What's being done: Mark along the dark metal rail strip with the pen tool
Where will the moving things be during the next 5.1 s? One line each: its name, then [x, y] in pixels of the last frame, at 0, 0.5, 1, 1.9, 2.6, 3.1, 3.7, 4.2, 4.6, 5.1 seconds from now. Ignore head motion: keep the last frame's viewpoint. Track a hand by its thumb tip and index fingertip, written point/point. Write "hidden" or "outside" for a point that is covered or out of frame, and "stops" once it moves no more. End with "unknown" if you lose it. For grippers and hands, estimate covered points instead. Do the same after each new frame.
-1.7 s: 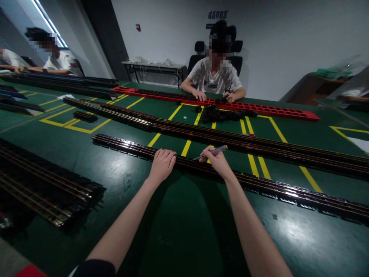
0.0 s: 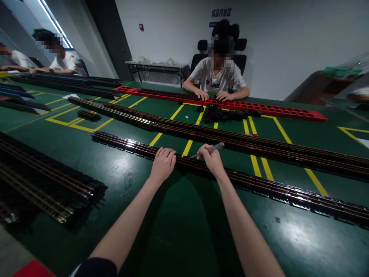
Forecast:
grey pen tool: [208, 151] [214, 153] [221, 155] [222, 155] [222, 155] [223, 156] [233, 158] [234, 159] [238, 160] [234, 158]
dark metal rail strip: [220, 172] [221, 174] [219, 172] [222, 173] [222, 173] [218, 172] [216, 172] [215, 172] [215, 173] [210, 170]
left hand: [175, 155]/[177, 153] [184, 157]/[184, 156] [189, 156]/[189, 158] [189, 157]/[189, 158] [187, 156]/[189, 157] [188, 157]/[190, 158] [197, 162]/[198, 160] [197, 162]/[197, 160] [197, 162]/[197, 160] [191, 157]/[193, 159]
right hand: [200, 148]/[198, 154] [205, 150]/[204, 155] [213, 153]/[212, 157] [214, 153]/[213, 158] [214, 154]/[213, 158] [215, 153]/[214, 158] [223, 154]/[222, 160] [225, 155]/[224, 161] [231, 156]/[230, 161] [226, 155]/[224, 161]

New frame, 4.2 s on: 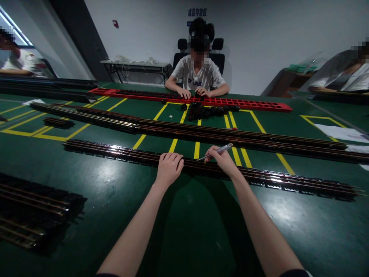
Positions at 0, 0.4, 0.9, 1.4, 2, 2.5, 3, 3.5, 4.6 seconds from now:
grey pen tool: [216, 152] [220, 152] [216, 151] [214, 151] [218, 153] [223, 153] [228, 153] [229, 153] [212, 149]
dark metal rail strip: [201, 167] [201, 168] [196, 166] [194, 167] [192, 166] [191, 166] [192, 166] [191, 166] [180, 162]
left hand: [183, 159]/[183, 158] [182, 159]/[183, 158] [176, 156]/[179, 157] [181, 158]/[183, 157] [188, 160]/[189, 159] [188, 161]/[188, 159] [188, 161]/[189, 159] [188, 160]/[188, 158] [183, 158]/[184, 157]
right hand: [207, 149]/[207, 155] [213, 150]/[213, 155] [208, 150]/[207, 155] [205, 149]/[204, 154] [210, 151]/[209, 156] [215, 151]/[215, 156] [220, 152]/[220, 157] [220, 152]/[219, 157] [205, 148]/[204, 154]

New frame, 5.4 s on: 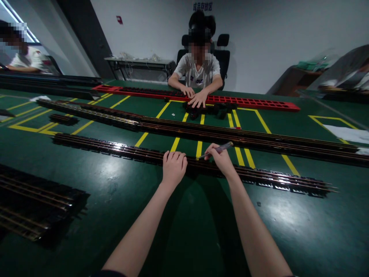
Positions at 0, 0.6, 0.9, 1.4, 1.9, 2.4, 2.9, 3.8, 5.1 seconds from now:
grey pen tool: [216, 151] [221, 152] [224, 152] [225, 152] [228, 152] [228, 151] [219, 150] stops
dark metal rail strip: [181, 162] [181, 161] [181, 161] [180, 162] [181, 162] [181, 162] [176, 161] [171, 160] [164, 159]
left hand: [185, 157]/[186, 157] [185, 157]/[186, 156] [185, 157]/[186, 156] [185, 157]/[186, 156] [185, 157]/[186, 157] [185, 157]/[186, 156] [177, 154]/[179, 155] [191, 160]/[191, 158] [185, 157]/[185, 157]
right hand: [208, 149]/[207, 154] [213, 151]/[212, 156] [216, 151]/[215, 156] [217, 151]/[216, 156] [219, 151]/[219, 156] [220, 150]/[219, 155] [211, 149]/[209, 155] stops

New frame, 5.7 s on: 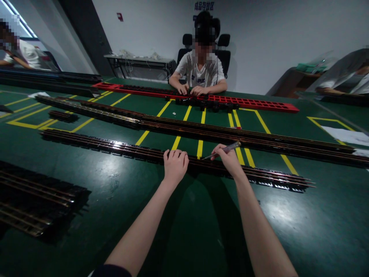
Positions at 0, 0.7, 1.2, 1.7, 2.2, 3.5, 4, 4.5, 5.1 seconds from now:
grey pen tool: [222, 151] [228, 151] [224, 150] [218, 148] [217, 150] [230, 151] [230, 152] [227, 150] [214, 147]
dark metal rail strip: [164, 157] [165, 157] [161, 156] [157, 156] [155, 156] [155, 155] [154, 155] [152, 155] [144, 154]
right hand: [215, 149]/[213, 154] [220, 149]/[219, 155] [216, 149]/[215, 154] [208, 147]/[206, 153] [207, 148]/[206, 153] [221, 150]/[221, 155] [221, 150]/[221, 155] [219, 148]/[217, 154] [205, 147]/[205, 152]

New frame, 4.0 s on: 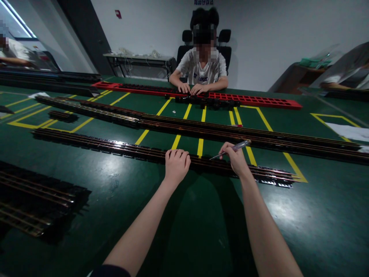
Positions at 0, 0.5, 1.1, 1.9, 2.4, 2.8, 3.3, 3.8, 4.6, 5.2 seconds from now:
grey pen tool: [231, 150] [228, 148] [215, 146] [211, 146] [213, 146] [218, 147] [222, 148] stops
dark metal rail strip: [155, 155] [152, 154] [144, 153] [141, 153] [140, 152] [139, 152] [139, 152] [139, 153] [146, 154] [145, 154]
left hand: [189, 156]/[189, 154] [186, 154]/[187, 155] [186, 154]/[187, 153] [186, 155]/[187, 155] [187, 155]/[187, 155] [187, 155]/[187, 155] [187, 154]/[187, 155] [187, 154]/[187, 155] [185, 154]/[187, 152] [180, 153]/[183, 151]
right hand: [222, 149]/[222, 154] [220, 147]/[218, 153] [206, 145]/[205, 151] [200, 144]/[202, 149] [200, 147]/[202, 150] [204, 148]/[206, 150] [209, 149]/[211, 152] stops

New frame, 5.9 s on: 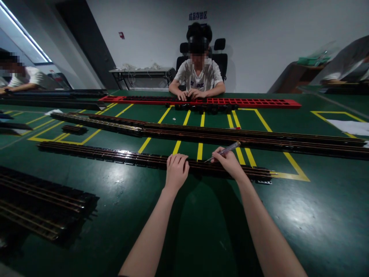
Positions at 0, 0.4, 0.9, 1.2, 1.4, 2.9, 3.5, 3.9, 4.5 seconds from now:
dark metal rail strip: [146, 160] [146, 159] [143, 160] [140, 160] [138, 159] [129, 158] stops
left hand: [186, 161]/[188, 158] [192, 165]/[193, 159] [194, 167]/[194, 160] [193, 167]/[194, 160] [191, 167]/[194, 160] [182, 165]/[190, 159] [193, 168]/[194, 158] stops

